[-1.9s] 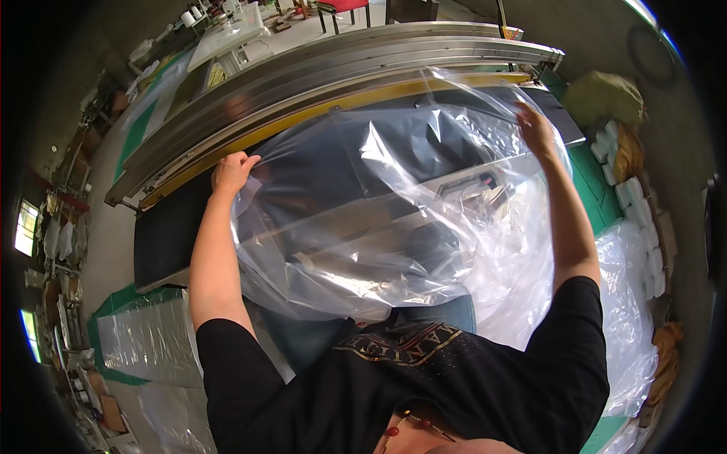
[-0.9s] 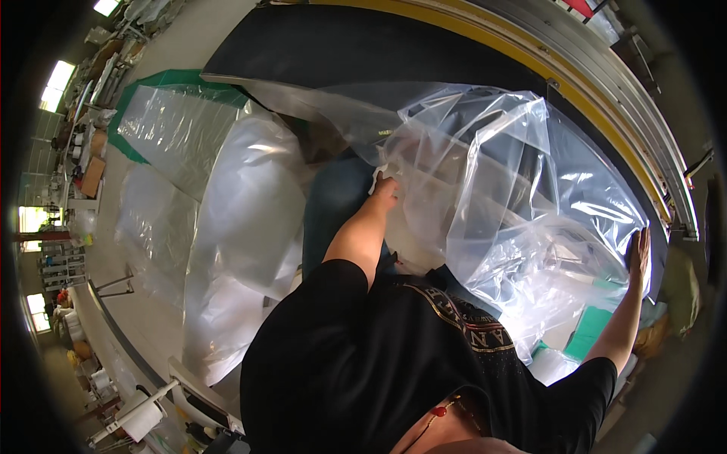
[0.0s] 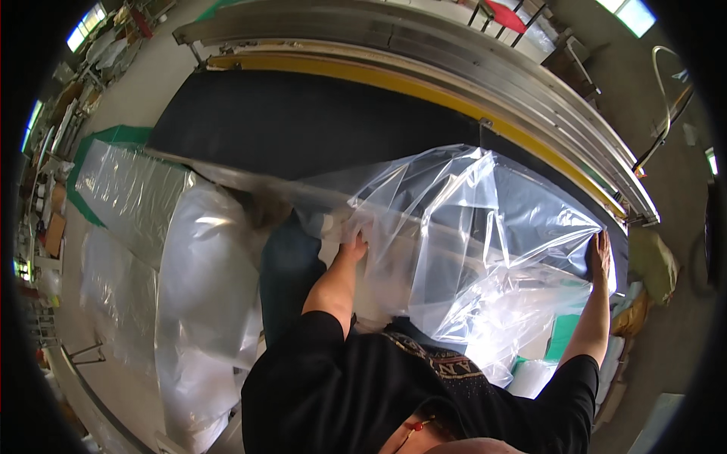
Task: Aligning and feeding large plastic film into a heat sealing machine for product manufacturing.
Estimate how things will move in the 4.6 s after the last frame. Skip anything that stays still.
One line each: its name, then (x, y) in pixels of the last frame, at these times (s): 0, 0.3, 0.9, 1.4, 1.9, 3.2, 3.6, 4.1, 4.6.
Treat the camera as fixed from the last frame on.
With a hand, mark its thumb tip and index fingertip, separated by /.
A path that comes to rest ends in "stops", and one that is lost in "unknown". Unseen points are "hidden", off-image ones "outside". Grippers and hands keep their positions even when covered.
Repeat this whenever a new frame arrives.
large clear plastic sheet: (471, 238) (464, 242) (437, 215) (405, 239) (387, 227) (474, 225) (439, 208) (365, 216) (355, 217)
left hand: (357, 227)/(358, 224) (354, 223)/(356, 220) (83, 103)/(100, 87) (130, 175)/(131, 181) (205, 127)/(204, 115) (208, 117)/(202, 105) (220, 118)/(217, 109) (225, 122)/(218, 113) (233, 255)/(233, 252)

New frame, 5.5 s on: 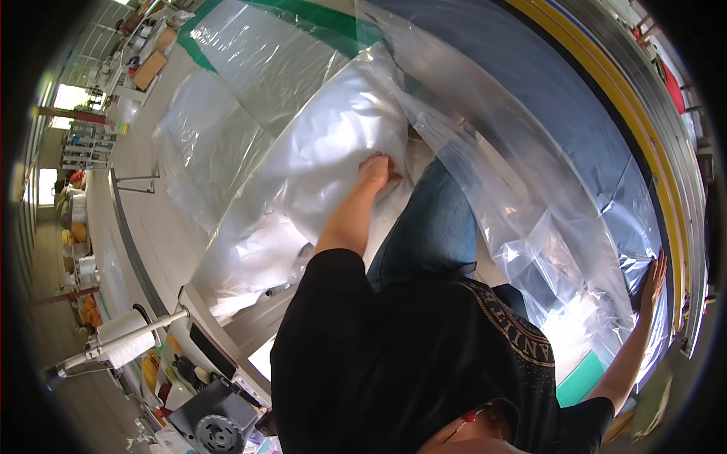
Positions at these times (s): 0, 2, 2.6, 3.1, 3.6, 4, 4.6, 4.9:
large clear plastic sheet: (318, 165) (489, 160) (498, 147) (542, 159) (534, 195) (492, 141) (497, 100) (545, 129)
left hand: (400, 163)/(391, 160) (582, 186)/(582, 170) (486, 62)/(450, 24) (542, 108)/(543, 103) (565, 120)/(575, 130) outside (424, 2)/outside (433, 2)/outside
right hand: (657, 264)/(664, 252) (659, 243)/(673, 231) (615, 134)/(610, 107) (653, 188)/(652, 182) (610, 189)/(619, 133) (648, 143)/(637, 143) (674, 152)/(668, 151) (684, 315)/(681, 303)

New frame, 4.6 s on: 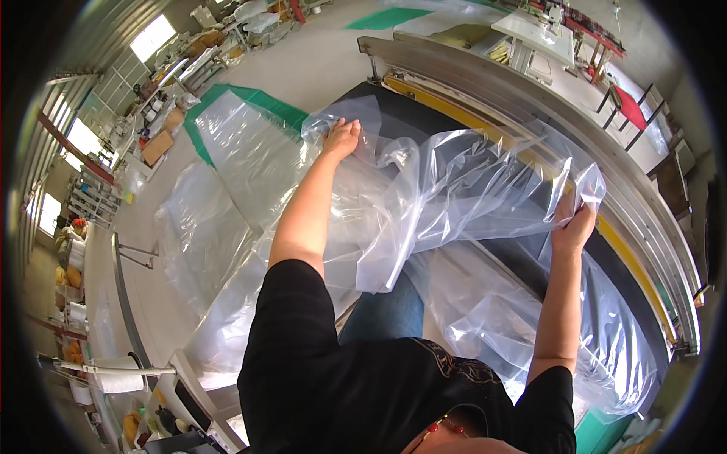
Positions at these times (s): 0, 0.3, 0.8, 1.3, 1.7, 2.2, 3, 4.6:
large clear plastic sheet: (511, 301) (511, 301) (517, 277) (541, 281) (569, 316) (547, 299) (569, 305) (474, 274)
large clear plastic sheet: (409, 204) (444, 220) (432, 282) (477, 292) (513, 309) (478, 291) (506, 305) (416, 290)
left hand: (358, 124)/(353, 118) (365, 122)/(350, 113) (347, 115)/(339, 107) (346, 123)/(346, 118) (350, 112)/(344, 108) unknown
right hand: (591, 182)/(583, 186) (651, 328)/(645, 318) (637, 405)/(637, 405) (633, 407)/(637, 402) (639, 392)/(637, 394) (643, 384)/(642, 386) (646, 368)/(653, 370) unknown

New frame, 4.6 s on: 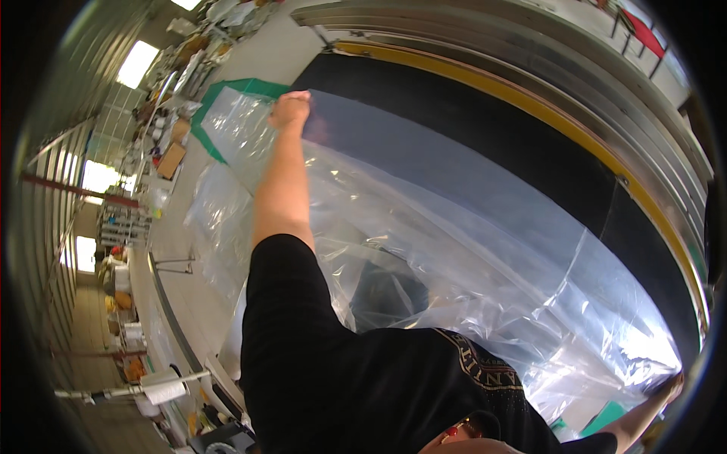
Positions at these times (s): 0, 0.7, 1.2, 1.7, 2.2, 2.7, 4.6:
large clear plastic sheet: (500, 238) (548, 270) (570, 226) (588, 228) (573, 248) (562, 242) (559, 208)
large clear plastic sheet: (437, 261) (500, 280) (541, 250) (572, 245) (555, 266) (547, 263) (482, 213)
left hand: (313, 93)/(310, 94) (308, 82)/(308, 80) (279, 59)/(280, 57) (309, 45)/(309, 44) (337, 40)/(332, 41) (302, 63)/(302, 57) (444, 297)/(438, 281)

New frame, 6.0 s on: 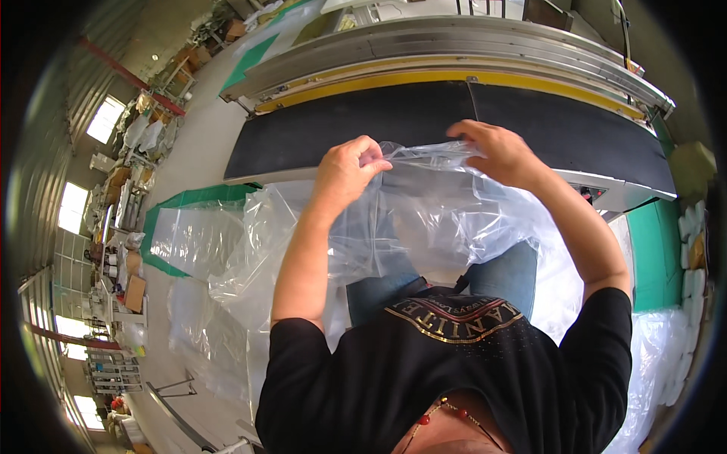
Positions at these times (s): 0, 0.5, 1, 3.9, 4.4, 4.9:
large clear plastic sheet: (460, 216) (511, 193) (466, 211) (377, 249) (441, 229) (401, 222)
large clear plastic sheet: (352, 233) (402, 208) (322, 237) (283, 286) (292, 283) (319, 249)
left hand: (389, 165)/(377, 157) (453, 127)/(437, 125) (411, 130)/(403, 130) (166, 294)/(170, 289) (259, 379)/(255, 373) (191, 245)/(192, 247)
right hand: (474, 161)/(458, 133) (596, 144)/(596, 167) (391, 276)/(387, 245) unknown

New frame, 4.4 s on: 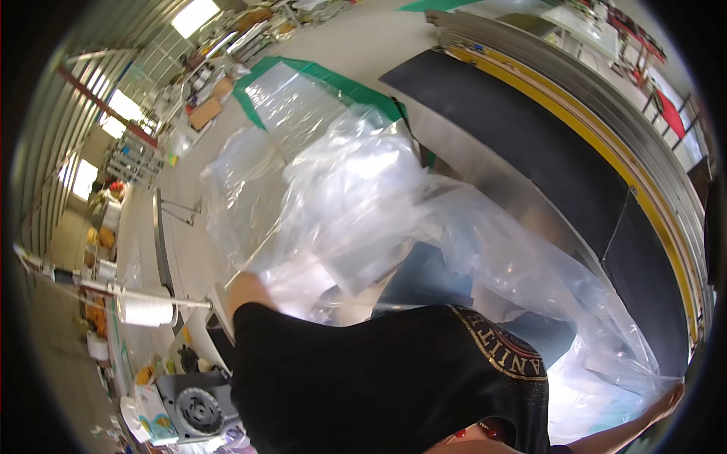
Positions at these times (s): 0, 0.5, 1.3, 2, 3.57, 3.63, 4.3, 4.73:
large clear plastic sheet: (511, 267) (508, 241) (513, 187) (540, 259) (595, 311) (589, 312) (578, 316) (560, 295)
large clear plastic sheet: (363, 204) (427, 203) (466, 200) (464, 217) (510, 228) (500, 224) (500, 210) (466, 177)
left hand: (268, 258)/(268, 250) (304, 107)/(303, 110) (409, 59)/(401, 66) (543, 253)/(549, 257) (553, 316)/(565, 302) (543, 320)/(551, 315) (538, 203)/(541, 217) (496, 287)/(510, 286)

